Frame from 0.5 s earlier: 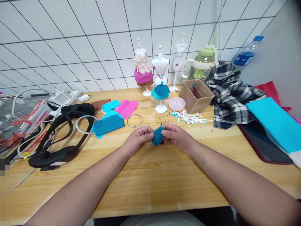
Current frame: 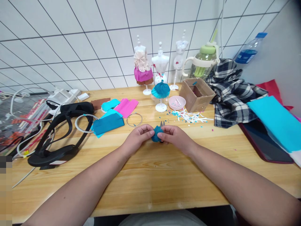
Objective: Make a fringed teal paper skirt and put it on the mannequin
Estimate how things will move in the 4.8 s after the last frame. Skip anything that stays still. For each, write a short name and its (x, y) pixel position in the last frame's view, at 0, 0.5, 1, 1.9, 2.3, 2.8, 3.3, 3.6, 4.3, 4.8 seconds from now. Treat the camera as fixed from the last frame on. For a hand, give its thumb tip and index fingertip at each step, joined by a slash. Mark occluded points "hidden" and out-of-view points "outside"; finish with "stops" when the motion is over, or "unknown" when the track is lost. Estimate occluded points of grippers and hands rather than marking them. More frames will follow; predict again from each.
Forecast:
fringed teal paper piece: (157, 134) (158, 131) (157, 136) (154, 136) (153, 135) (152, 142) (154, 144) stops
thin roll of double-sided tape: (135, 119) (135, 119) (135, 119) (135, 119) (135, 119) (134, 119) (151, 124) (151, 125) (150, 126) (149, 128)
left hand: (155, 132)/(153, 134) (153, 129)/(154, 130) (156, 132)/(155, 136) (158, 139)/(154, 137) (154, 139)/(156, 137) (128, 126)/(132, 124) (155, 136)/(155, 134) (154, 137)/(158, 134) (155, 136)/(157, 136) (146, 129)/(145, 132)
right hand: (156, 136)/(158, 136) (158, 133)/(158, 133) (163, 127)/(160, 131) (159, 134)/(156, 129) (159, 139)/(158, 138) (159, 146)/(156, 143) (158, 135)/(158, 127) (159, 133)/(159, 128) (161, 131)/(162, 129) (159, 133)/(159, 137)

